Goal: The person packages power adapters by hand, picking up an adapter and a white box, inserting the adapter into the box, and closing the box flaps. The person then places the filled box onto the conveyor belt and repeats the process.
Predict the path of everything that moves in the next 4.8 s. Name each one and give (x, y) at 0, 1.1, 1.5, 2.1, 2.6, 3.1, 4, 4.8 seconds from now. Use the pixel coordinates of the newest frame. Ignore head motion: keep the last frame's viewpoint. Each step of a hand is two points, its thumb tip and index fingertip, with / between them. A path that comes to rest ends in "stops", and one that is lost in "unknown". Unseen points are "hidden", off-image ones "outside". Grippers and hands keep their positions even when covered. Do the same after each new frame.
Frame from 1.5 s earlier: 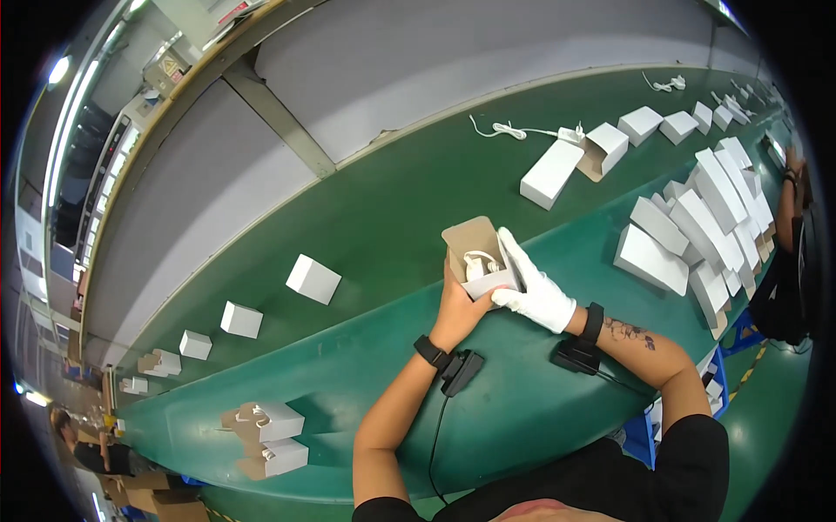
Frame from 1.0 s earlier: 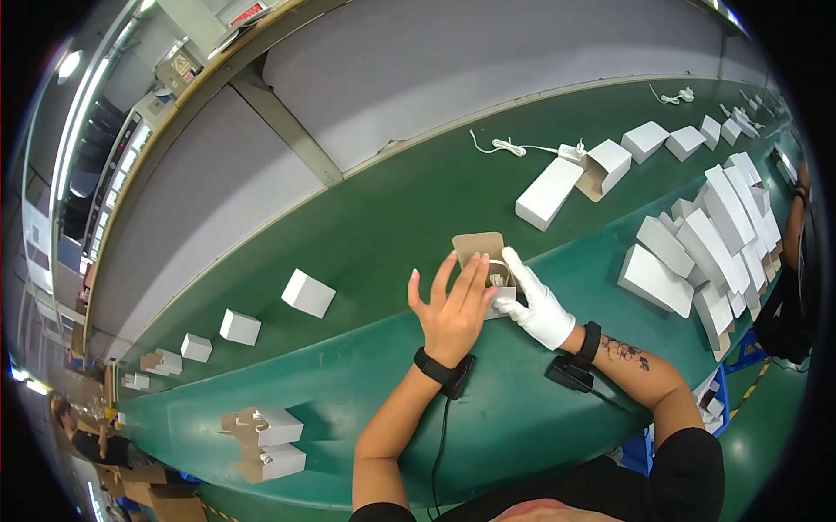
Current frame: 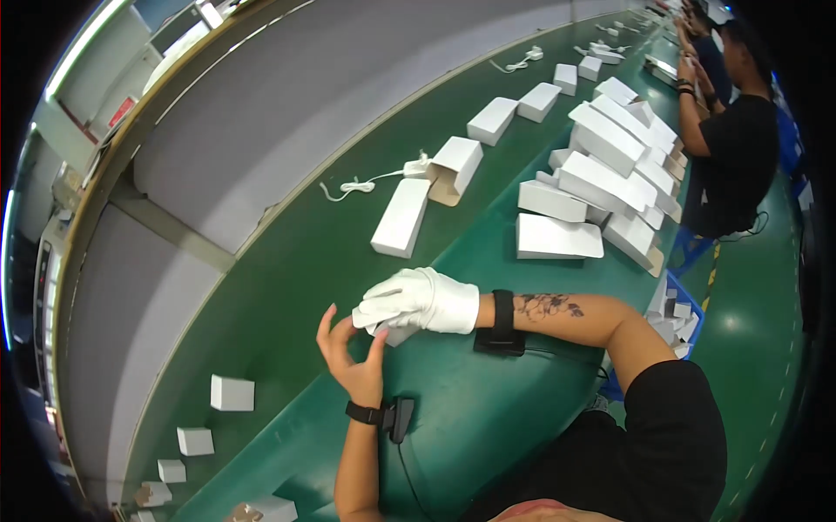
white cardboard box: (389, 322) (425, 323) (425, 321) (433, 322) (448, 324) (462, 317) (323, 278) (302, 311)
white power adapter with cable: (417, 167) (417, 167) (417, 167) (417, 167) (417, 167) (417, 167) (402, 184) (374, 104)
left hand: (388, 328)/(367, 309) (426, 316)/(412, 291) (427, 317)/(411, 289) (440, 328)/(411, 297) (450, 343)/(432, 313) (459, 337)/(448, 308) (337, 298)/(303, 273) (402, 278)/(452, 247)
right hand: (392, 334)/(361, 310) (424, 306)/(401, 279) (424, 311)/(400, 284) (435, 325)/(411, 294) (459, 342)/(433, 306) (474, 329)/(447, 298) (395, 186)/(401, 176) (387, 115)/(362, 114)

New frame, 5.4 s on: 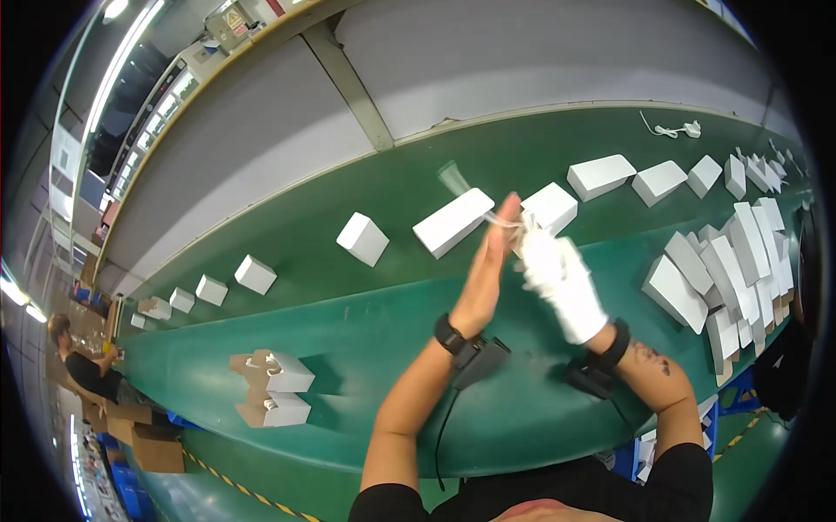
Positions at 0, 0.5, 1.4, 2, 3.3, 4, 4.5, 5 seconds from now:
white cardboard box: (453, 222) (476, 256) (542, 297) (567, 285) (596, 293) (514, 249) (423, 224) (419, 244)
white power adapter with cable: (536, 241) (596, 292) (553, 289) hidden hidden hidden hidden hidden
open white cardboard box: (549, 210) (549, 210) (549, 210) (549, 210) (549, 210) (549, 210) (586, 218) (748, 232)
left hand: (500, 231)/(496, 200) (479, 283)/(478, 231) (553, 307)/(551, 267) (561, 287)/(556, 254) (608, 298)/(588, 266) (538, 249)/(510, 214) (443, 220)/(427, 186) (547, 212)/(528, 157)
right hand: (527, 280)/(529, 252) (598, 306)/(579, 290) (570, 305)/(579, 256) (568, 297)/(581, 248) (610, 277)/(594, 247) (568, 256)/(554, 207) (612, 234)/(612, 185) (755, 236)/(764, 215)

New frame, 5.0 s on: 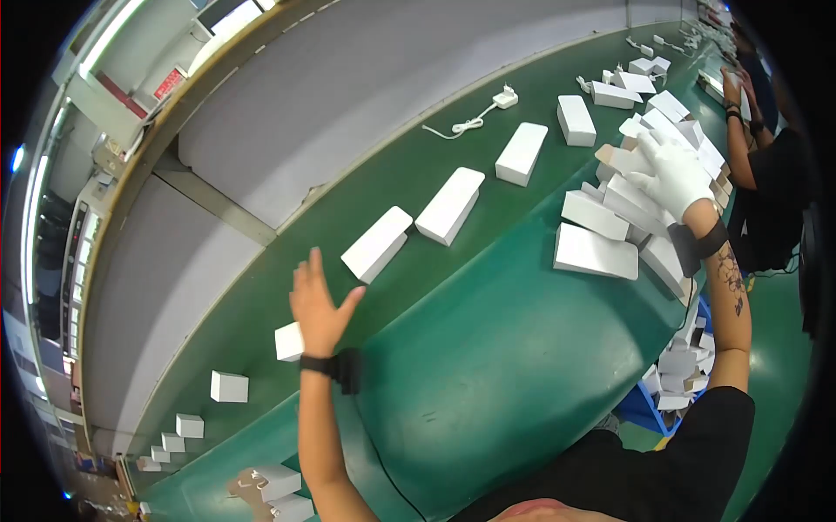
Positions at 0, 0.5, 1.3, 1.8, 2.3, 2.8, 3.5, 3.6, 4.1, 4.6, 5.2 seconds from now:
open white cardboard box: (627, 164) (647, 182) stops
white cardboard box: (376, 244) (375, 246) (623, 276) (592, 307) stops
white cardboard box: (448, 205) (433, 220) (673, 121) hidden hidden hidden hidden hidden hidden hidden hidden
white cardboard box: (521, 154) (521, 154) (521, 154) (521, 154) (521, 154) (521, 154) (521, 154) (521, 154) (487, 199) (470, 294) (473, 328)
white power adapter with cable: (506, 99) (506, 99) (506, 99) (494, 109) (506, 104) (459, 106) (536, 296) (531, 310) (568, 269) (540, 299) (486, 325)
left hand: (355, 290)/(308, 252) (389, 270)/(356, 244) (572, 282)/(605, 230) (542, 337)/(532, 324) (557, 330)/(555, 325) (554, 319)/(552, 318) (453, 258)/(491, 260) (456, 272)/(503, 278) (497, 214)/(475, 210) (478, 330)/(467, 271) (493, 355)/(477, 299)
right hand: (633, 172)/(637, 138) (456, 212)/(441, 199) (657, 144)/(657, 114) (485, 116)/(500, 104) (496, 114)/(495, 105) (463, 108)/(461, 101) (523, 330)/(518, 315) (515, 327)/(513, 302) (560, 283)/(556, 248) (562, 292)/(520, 290) (494, 344)/(479, 326)

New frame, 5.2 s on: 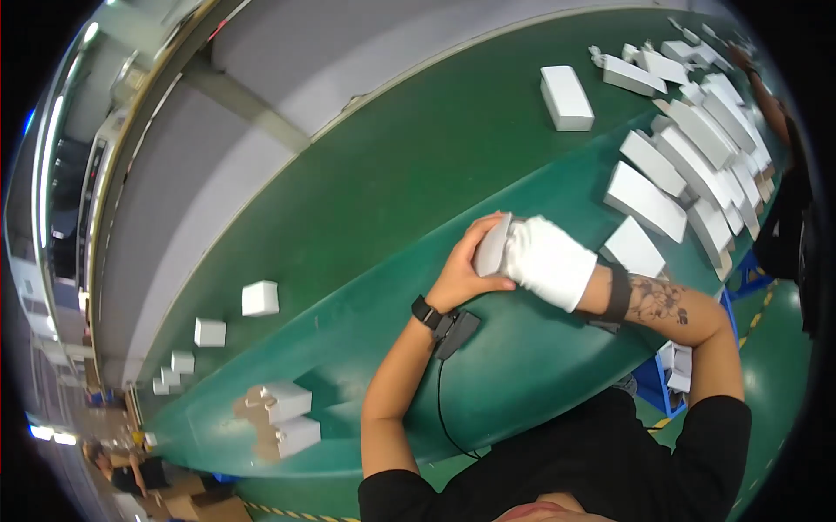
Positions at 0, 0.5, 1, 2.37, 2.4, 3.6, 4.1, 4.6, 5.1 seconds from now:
white cardboard box: (495, 248) (476, 258) (489, 271) (498, 227) (499, 225) (499, 226) (508, 231) (481, 219) (357, 202)
white power adapter with cable: (511, 246) (470, 261) (482, 276) (500, 231) (501, 229) hidden hidden hidden hidden
bunch of open white boxes with adapters: (280, 419) (280, 419) (289, 387) (277, 248) stops
white power adapter with cable: (631, 54) (631, 54) (631, 54) (631, 54) (631, 54) (631, 54) (631, 54) (631, 54) (565, 74)
left hand: (514, 285)/(502, 219) (333, 346)/(295, 332) (262, 386)/(250, 384) (508, 257)/(475, 217) (507, 255)/(477, 215) (513, 241)/(495, 208) (513, 231)/(505, 208) (476, 217)/(460, 187) (357, 204)/(335, 198)
right hand: (516, 273)/(501, 249) (479, 278)/(453, 221) (497, 282)/(463, 246) (505, 250)/(509, 205) (505, 245)/(510, 201) (503, 226)/(491, 189) (510, 212)/(497, 191) (499, 192)/(492, 166) (557, 82)/(559, 87)

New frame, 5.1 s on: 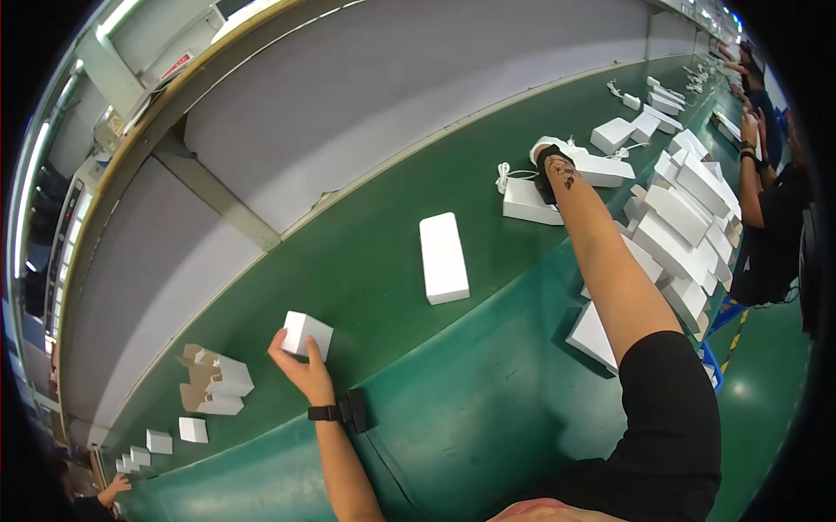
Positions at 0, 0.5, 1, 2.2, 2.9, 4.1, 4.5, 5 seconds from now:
white cardboard box: (307, 335) (271, 390) stops
white cardboard box: (444, 257) (444, 257) (444, 257) (495, 359) (517, 357) (477, 340) (478, 338) (485, 345)
white power adapter with cable: (542, 153) (531, 66) (540, 346) (526, 355) (526, 370) (482, 333) hidden hidden
left hand: (308, 335)/(282, 327) (434, 307)/(446, 279) (479, 274)/(496, 252) (490, 393)/(491, 325) (518, 390)/(507, 323) (458, 332)/(442, 313) (480, 349)/(472, 323) (482, 344)/(483, 330)
right hand: (532, 163)/(533, 169) (520, 68)/(507, 69) (536, 362)/(530, 320) (537, 363)/(522, 341) (536, 364)/(533, 350) (482, 358)/(488, 298) (490, 346)/(482, 311) (492, 351)/(470, 314)

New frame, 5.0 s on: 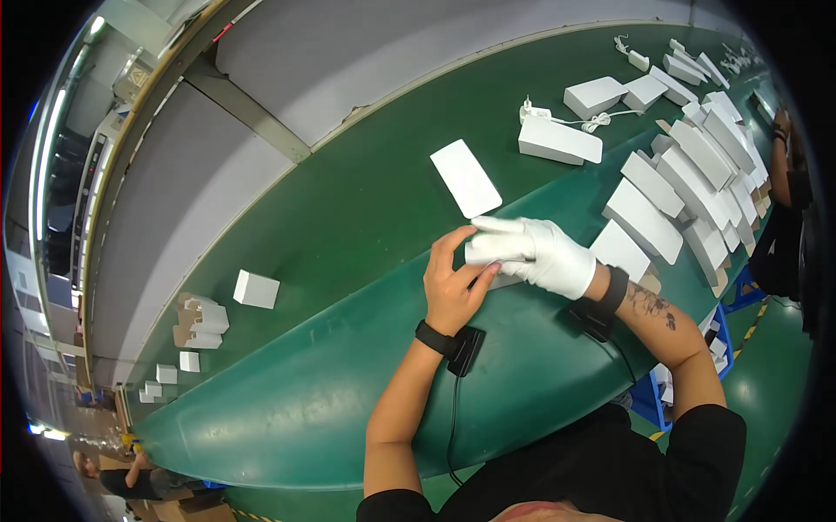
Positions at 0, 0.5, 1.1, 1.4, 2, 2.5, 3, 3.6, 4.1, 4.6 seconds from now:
white cardboard box: (492, 262) (491, 263) (493, 277) (474, 267) (326, 233) (318, 237) stops
white cardboard box: (465, 179) (465, 179) (465, 179) (465, 179) (465, 179) (465, 179) (465, 179) (465, 179) (493, 213) (553, 234)
white power adapter with cable: (534, 114) (534, 114) (534, 114) (534, 114) (498, 134) (540, 10) (572, 38) (593, 196) (597, 226) (563, 229)
white cardboard box: (559, 141) (559, 141) (559, 141) (559, 141) (559, 141) (524, 160) (612, 183) stops
left hand: (491, 266)/(493, 249) (486, 267)/(461, 235) (515, 283)/(488, 243) (506, 275)/(475, 233) (331, 225)/(299, 219) (521, 186)/(506, 130) (532, 170)/(522, 137) (474, 182)/(470, 141) (492, 262)/(480, 204) (547, 282)/(532, 219)
right hand: (502, 274)/(479, 229) (487, 269)/(471, 232) (495, 266)/(478, 231) (470, 283)/(459, 231) (492, 138)/(497, 132) (529, 11)/(536, 23) (571, 47)/(533, 40) (590, 203)/(564, 187) (617, 231)/(567, 221) (562, 238)/(557, 230)

